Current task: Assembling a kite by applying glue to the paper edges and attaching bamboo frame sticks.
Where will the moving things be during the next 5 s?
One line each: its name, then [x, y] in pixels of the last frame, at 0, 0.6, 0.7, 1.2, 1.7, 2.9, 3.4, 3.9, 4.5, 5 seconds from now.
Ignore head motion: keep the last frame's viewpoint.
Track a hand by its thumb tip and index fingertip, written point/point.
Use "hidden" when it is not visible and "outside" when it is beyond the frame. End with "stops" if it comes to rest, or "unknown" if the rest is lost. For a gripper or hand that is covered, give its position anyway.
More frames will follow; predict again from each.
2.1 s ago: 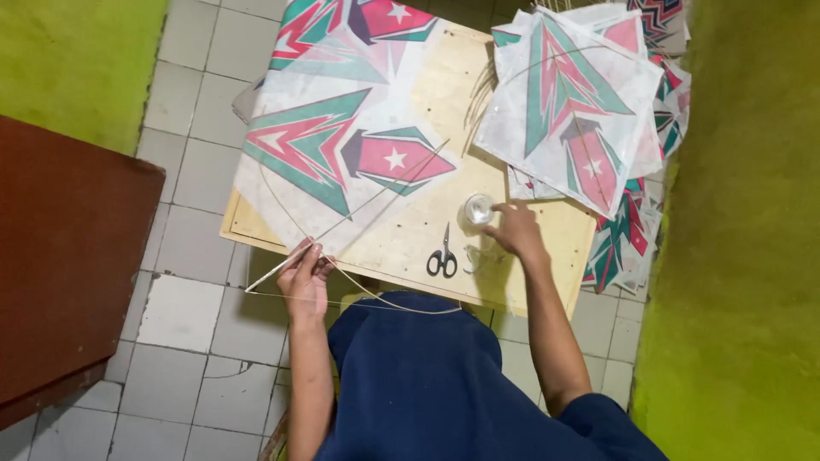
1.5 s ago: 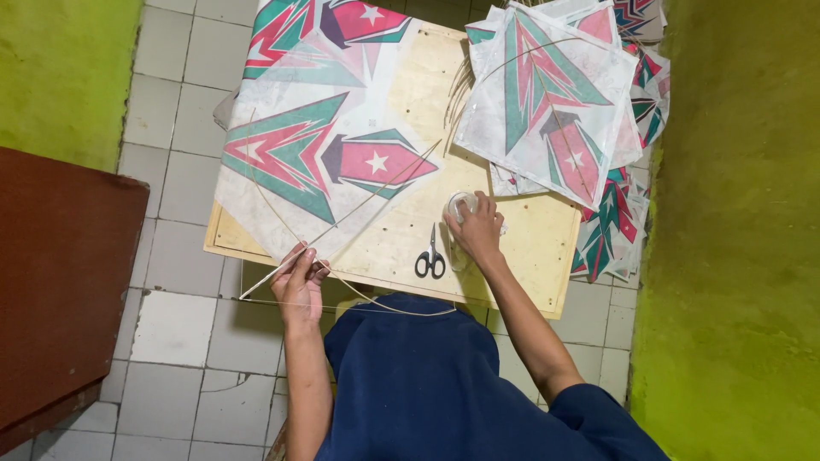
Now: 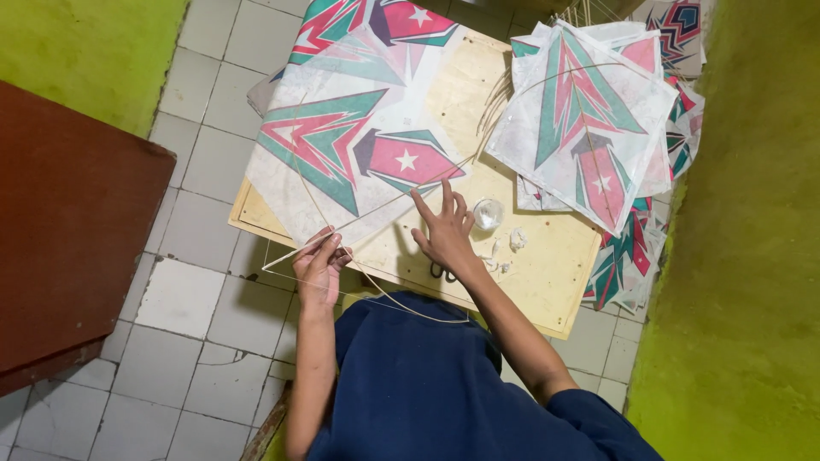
right hand: [415, 232]/[413, 193] [417, 226]/[415, 191] [418, 222]/[421, 184] [406, 233]/[399, 202] [411, 237]/[408, 199] [427, 232]/[424, 190] [421, 242]/[420, 201] [482, 236]/[492, 220] [472, 222]/[487, 223] [469, 225]/[487, 215]

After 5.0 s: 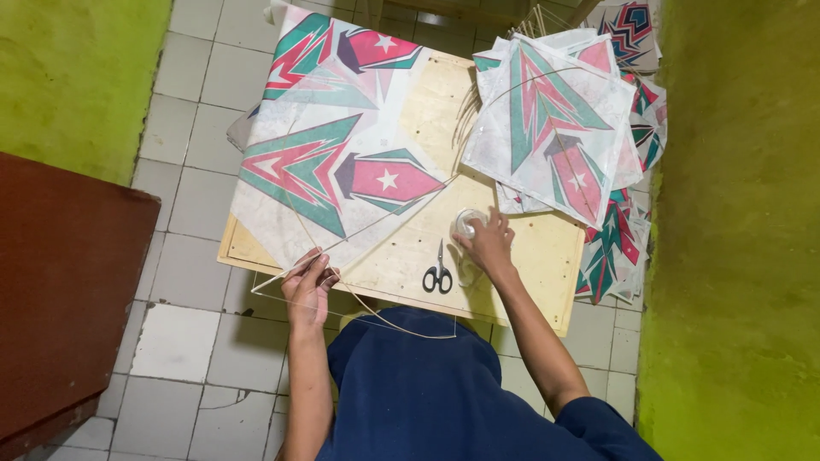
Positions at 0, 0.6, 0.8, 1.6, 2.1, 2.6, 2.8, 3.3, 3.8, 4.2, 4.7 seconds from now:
bamboo kite frame with string: [346, 238] [343, 222] [335, 220] [332, 219] [333, 219] [330, 222] [327, 220] [329, 222] stops
left hand: [325, 257]/[319, 250] [314, 243]/[310, 237] [311, 238]/[308, 232] [306, 236]/[303, 230] [305, 238]/[303, 232] [302, 238]/[300, 232] [299, 237]/[297, 231] [301, 237]/[299, 231] [299, 240]/[296, 233] stops
right hand: [453, 233]/[469, 222] [387, 232]/[396, 196] [386, 231]/[392, 197] [373, 246]/[376, 208] [387, 240]/[375, 200] [382, 245]/[383, 203] [368, 250]/[371, 208] [378, 248]/[379, 203] [384, 243]/[398, 203] [388, 245]/[399, 209] [398, 232]/[408, 200]

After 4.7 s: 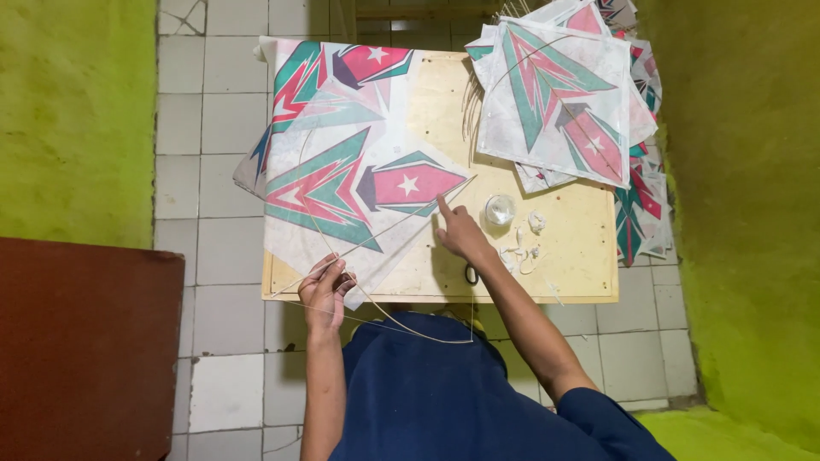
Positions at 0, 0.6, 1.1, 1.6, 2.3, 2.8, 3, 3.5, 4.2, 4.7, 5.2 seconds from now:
bamboo kite frame with string: [368, 241] [358, 238] [357, 238] [345, 240] [336, 232] [332, 221] [331, 221] [335, 221] [341, 225] stops
left hand: [341, 263]/[336, 258] [328, 264]/[321, 259] [329, 261]/[322, 255] [321, 263]/[314, 255] [313, 254]/[306, 246] [308, 244]/[303, 237] [308, 242]/[303, 236] [312, 245]/[307, 237] [317, 250]/[312, 242] stops
right hand: [437, 231]/[439, 198] [502, 219]/[508, 206] [495, 218]/[510, 211] [495, 217]/[507, 216] [495, 222]/[501, 212] [486, 223]/[496, 221] [487, 225]/[500, 220] [438, 208]/[448, 183] [415, 212]/[418, 188] [416, 212]/[416, 179] [397, 233]/[392, 200]

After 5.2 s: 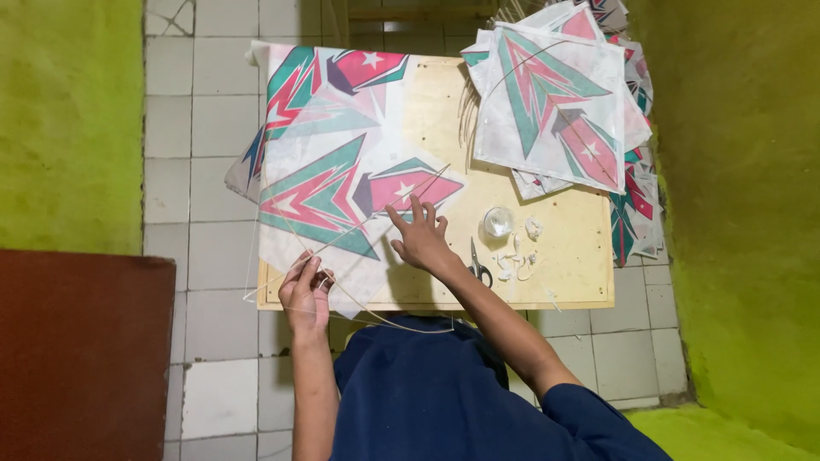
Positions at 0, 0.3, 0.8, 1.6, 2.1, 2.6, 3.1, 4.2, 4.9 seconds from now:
bamboo kite frame with string: [341, 236] [342, 237] [345, 239] [350, 238] [352, 247] [348, 251] [315, 236] [324, 218] [321, 222]
left hand: [315, 260]/[310, 254] [318, 262]/[312, 256] [323, 264]/[317, 258] [331, 260]/[325, 255] [327, 271]/[321, 266] [322, 274]/[316, 272] [282, 249]/[277, 245] [285, 225]/[281, 224] [283, 229]/[280, 225]
right hand: [394, 244]/[389, 211] [407, 236]/[399, 201] [401, 231]/[390, 202] [496, 237]/[505, 223] [483, 232]/[493, 225] [485, 235]/[495, 229] [488, 234]/[497, 226] [417, 245]/[424, 214] [425, 242]/[435, 220]

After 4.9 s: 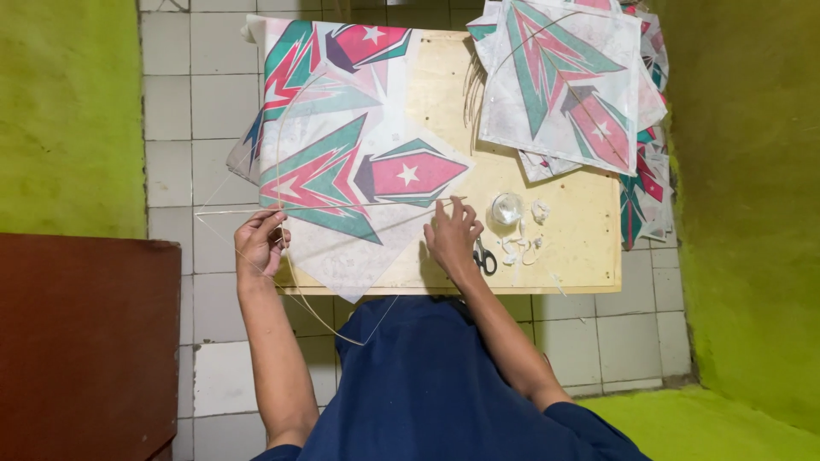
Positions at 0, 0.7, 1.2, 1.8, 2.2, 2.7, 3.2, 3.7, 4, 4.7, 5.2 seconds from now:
left hand: [282, 214]/[278, 210] [279, 213]/[276, 207] [279, 214]/[275, 208] [285, 209]/[282, 206] [287, 205]/[285, 202] [285, 202]/[282, 201] [289, 198]/[284, 197] [285, 199]/[281, 199] stops
right hand: [427, 227]/[437, 204] [424, 231]/[430, 202] [409, 233]/[413, 202] [369, 233]/[361, 197] [349, 225]/[340, 199] [384, 230]/[376, 183] [386, 241]/[378, 196] [427, 234]/[439, 207] [425, 218]/[433, 191] [428, 215]/[434, 190] [434, 221]/[437, 194]

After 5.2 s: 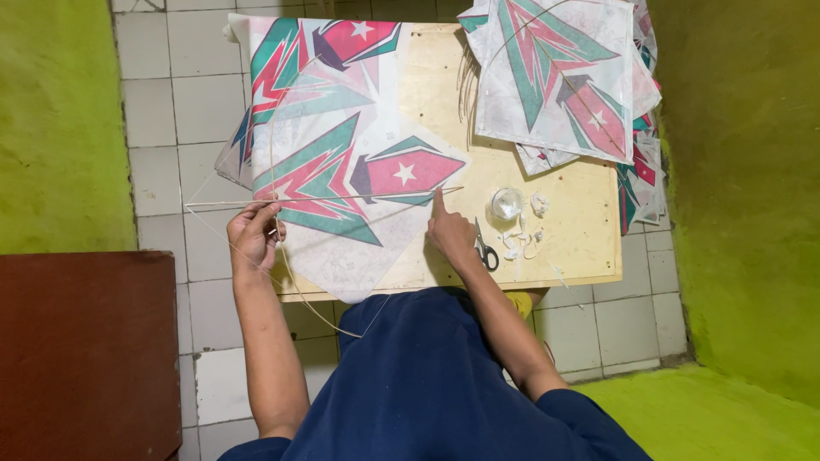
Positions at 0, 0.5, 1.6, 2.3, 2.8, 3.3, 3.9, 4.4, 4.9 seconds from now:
right hand: [435, 220]/[437, 192] [437, 213]/[435, 187] [437, 216]/[438, 190] [449, 216]/[450, 188] [444, 211]/[454, 190] [468, 202]/[470, 194] [495, 207]/[505, 208] stops

